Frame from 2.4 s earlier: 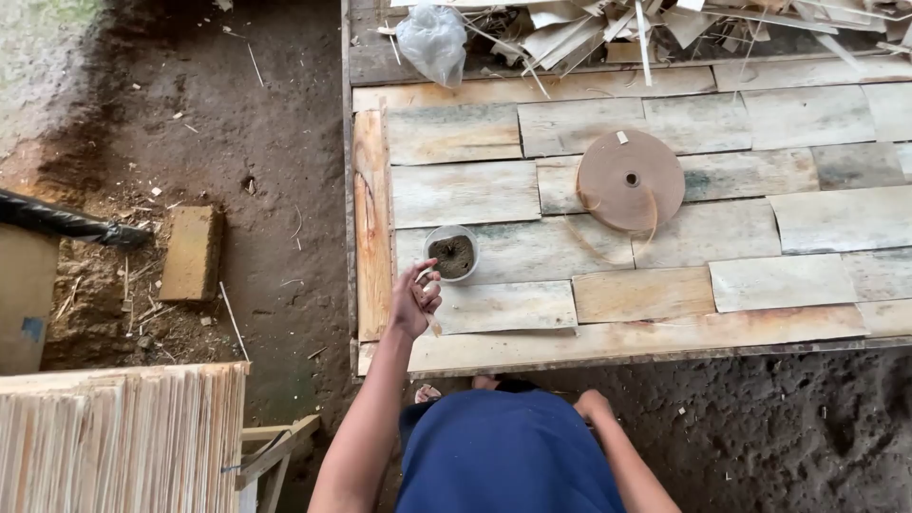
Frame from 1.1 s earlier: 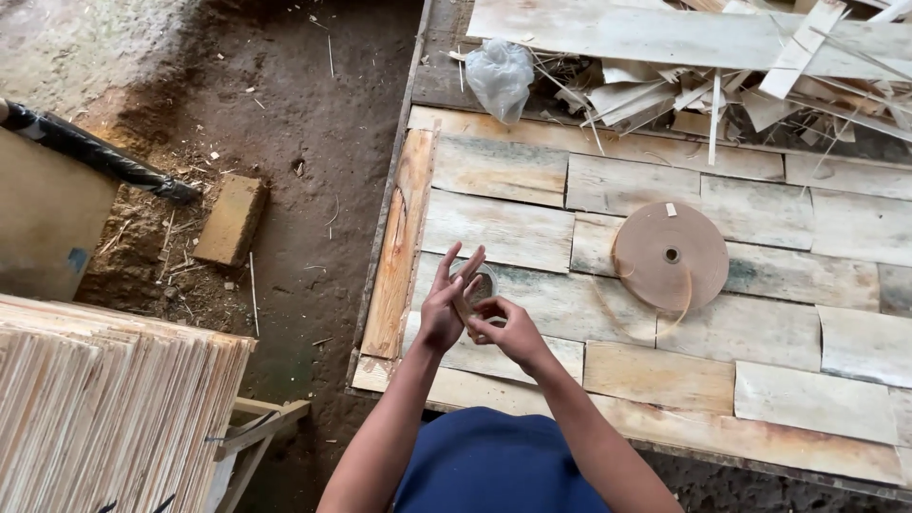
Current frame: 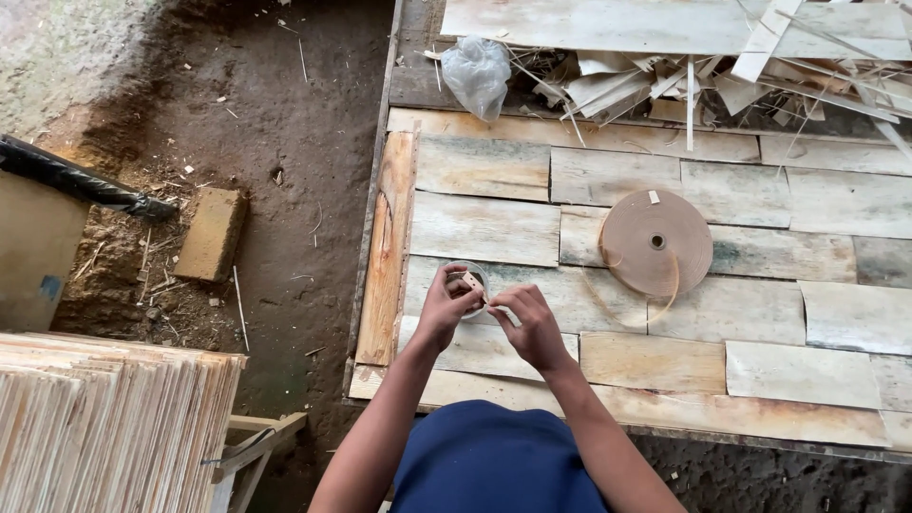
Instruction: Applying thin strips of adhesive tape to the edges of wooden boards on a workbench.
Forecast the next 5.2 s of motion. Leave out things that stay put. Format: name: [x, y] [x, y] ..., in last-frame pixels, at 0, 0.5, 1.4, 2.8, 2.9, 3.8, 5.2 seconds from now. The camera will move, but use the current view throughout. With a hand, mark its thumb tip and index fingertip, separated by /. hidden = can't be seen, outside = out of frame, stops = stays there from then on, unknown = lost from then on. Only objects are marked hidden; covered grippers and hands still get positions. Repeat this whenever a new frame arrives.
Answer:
short strip of brown tape: [484, 304] [500, 291] [504, 299] [497, 306] [494, 294] [466, 296] [468, 295]
left hand: [481, 293]/[465, 270] [487, 291]/[472, 262] [495, 301]/[486, 271] [474, 287]/[452, 260] [462, 289]/[443, 263] [458, 350]/[473, 312] [449, 339]/[468, 293]
right hand: [491, 309]/[490, 306] [491, 294]/[494, 288] [495, 302]/[499, 300] [488, 305]/[490, 303] [488, 293]/[489, 289] [469, 277]/[461, 283] [474, 288]/[477, 282]

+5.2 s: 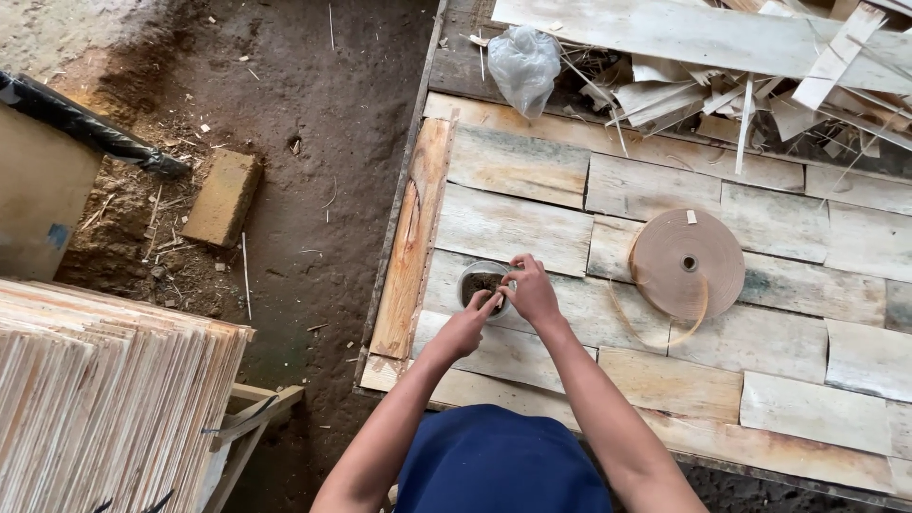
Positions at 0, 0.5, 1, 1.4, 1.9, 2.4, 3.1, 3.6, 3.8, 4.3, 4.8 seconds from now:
short strip of brown tape: [494, 296] [496, 294] [499, 292] [500, 280] [525, 269] stops
left hand: [473, 340]/[498, 296] [473, 328]/[498, 298] [469, 326]/[497, 301] [466, 318]/[478, 283] [491, 301]/[500, 279] [490, 295]/[496, 280] [499, 303]/[499, 287] [496, 303]/[500, 298] [489, 307]/[499, 300] [477, 312]/[491, 307] [480, 309]/[498, 300]
right hand: [501, 291]/[505, 285] [501, 291]/[504, 286] [504, 291]/[508, 291] [510, 276]/[514, 276] [537, 269]/[540, 268] stops

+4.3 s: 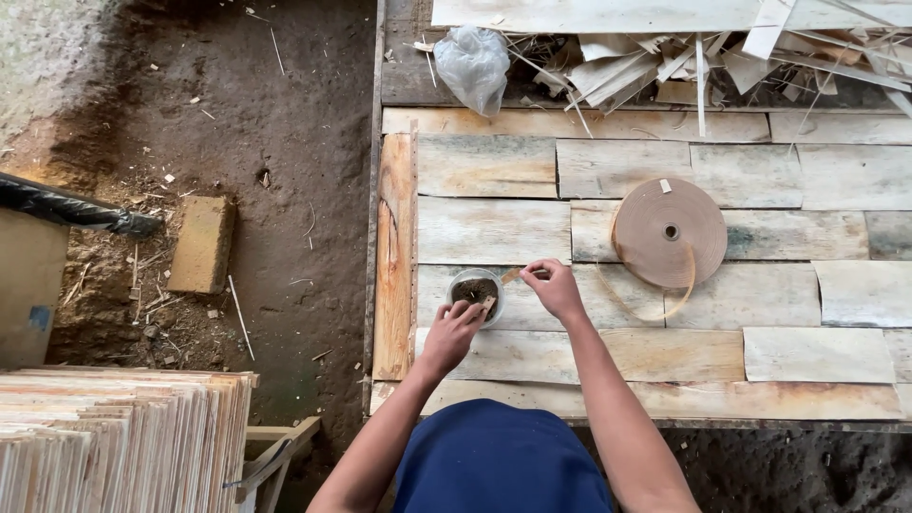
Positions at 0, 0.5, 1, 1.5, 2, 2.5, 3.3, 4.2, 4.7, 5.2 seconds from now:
short strip of brown tape: [512, 275] [511, 277] [515, 275] [503, 258] [432, 169] [405, 123] stops
short strip of brown tape: [487, 304] [487, 301] [486, 299] [485, 297] [403, 246] [401, 194] [400, 161] stops
left hand: [470, 324]/[483, 316] [472, 319]/[488, 307] [486, 319]/[483, 310] [484, 310]/[482, 292] [405, 255]/[403, 233] [396, 199]/[399, 173] [396, 165]/[393, 130] [404, 169]/[399, 139] [406, 165]/[399, 138] [400, 172]/[404, 136]
right hand: [522, 275]/[522, 272] [522, 278]/[523, 274] [525, 276]/[526, 272] [512, 259]/[516, 255] [440, 170]/[443, 168] [409, 123]/[413, 128] [410, 125]/[413, 127] [400, 125]/[414, 121] [409, 128]/[417, 124] [407, 154]/[412, 161]

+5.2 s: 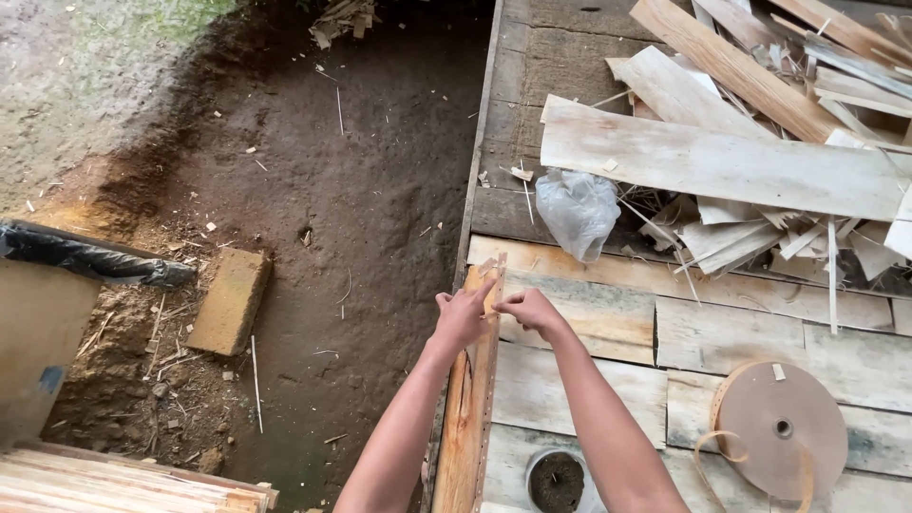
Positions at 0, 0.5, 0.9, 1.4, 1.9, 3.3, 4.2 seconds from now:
short strip of brown tape: [490, 313] [491, 315] [494, 260] stops
left hand: [484, 323]/[493, 282] [483, 325]/[494, 286] [471, 302]/[481, 282] [466, 301]/[477, 275] [465, 299]/[480, 268] [470, 291]/[487, 267] [483, 304]/[491, 272]
right hand: [497, 309]/[499, 314] [500, 315]/[498, 316] [507, 260]/[503, 265] [504, 266]/[487, 276] [504, 268]/[490, 277] [507, 307]/[494, 269] [511, 301]/[496, 260]

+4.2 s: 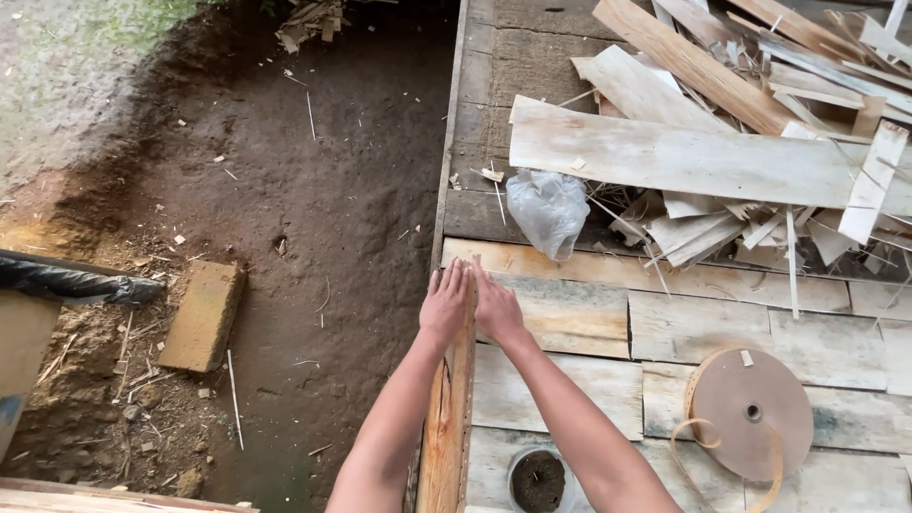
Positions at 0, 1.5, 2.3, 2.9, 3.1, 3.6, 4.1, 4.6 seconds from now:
large brown paper tape roll: [752, 412] [752, 412] [752, 412] [752, 412] [752, 412] [752, 412] [754, 410] [827, 479]
small plastic cup with dark sponge: [539, 480] [539, 480] [539, 480] [539, 480] [539, 480] [539, 480] [537, 477] [556, 488]
left hand: [461, 303]/[467, 271] [463, 293]/[468, 268] [458, 296]/[469, 269] [456, 306]/[465, 293] [489, 340]/[489, 334] [514, 454]/[503, 446] [513, 487]/[505, 471] [529, 495]/[525, 481]
right hand: [488, 299]/[471, 259] [477, 299]/[472, 266] [520, 269]/[520, 268] [612, 280]/[607, 292] [663, 392]/[648, 401] [733, 458]/[762, 441] [717, 461]/[749, 413] [768, 506]/[821, 475]

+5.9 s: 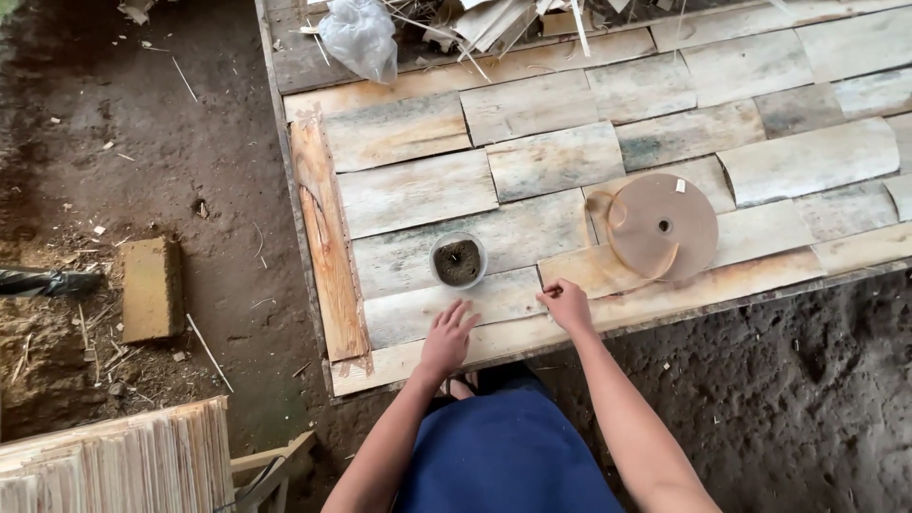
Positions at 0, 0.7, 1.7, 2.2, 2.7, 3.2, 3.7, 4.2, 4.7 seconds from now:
large brown paper tape roll: [663, 227] [669, 225] [787, 197] [787, 209] stops
left hand: [465, 333]/[480, 317] [519, 323]/[524, 299] [563, 308]/[542, 265] [544, 296]/[536, 276] [546, 297]/[537, 282] [540, 302]/[540, 273] [539, 302]/[541, 270] stops
right hand: [539, 299]/[542, 294] [623, 267]/[659, 232] [727, 219]/[773, 184] [712, 216]/[720, 206] [670, 272]/[675, 258] [674, 272]/[683, 251] stops

